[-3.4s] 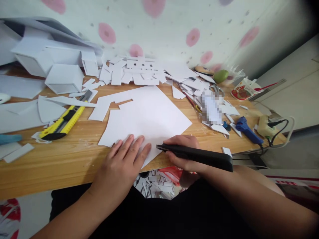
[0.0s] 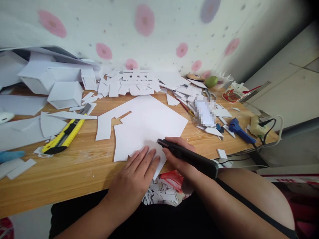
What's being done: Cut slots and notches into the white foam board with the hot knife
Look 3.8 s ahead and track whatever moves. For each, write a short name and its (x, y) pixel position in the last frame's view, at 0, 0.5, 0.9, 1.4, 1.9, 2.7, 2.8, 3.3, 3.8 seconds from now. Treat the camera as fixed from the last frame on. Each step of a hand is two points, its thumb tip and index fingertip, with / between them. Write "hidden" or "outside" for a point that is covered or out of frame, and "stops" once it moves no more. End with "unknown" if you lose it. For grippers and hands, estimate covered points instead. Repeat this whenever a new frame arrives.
black utility knife: (188, 157) (187, 157) (185, 159) (188, 168) (194, 178) (197, 194) (198, 193) (200, 163) (187, 161)
right hand: (164, 149)/(164, 141) (162, 149)/(163, 141) (162, 150)/(161, 143) (165, 157)/(164, 149) (170, 165)/(168, 156) (174, 173)/(172, 165) (175, 173)/(172, 165) (174, 151)/(175, 142) (165, 150)/(164, 143)

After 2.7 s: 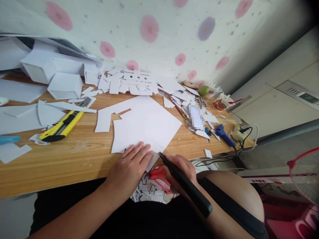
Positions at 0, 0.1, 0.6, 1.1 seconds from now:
black utility knife: (184, 183) (186, 182) (189, 157) (178, 155)
right hand: (166, 166)/(165, 158) (166, 166)/(165, 158) (167, 146)/(169, 139) (159, 145)/(159, 138)

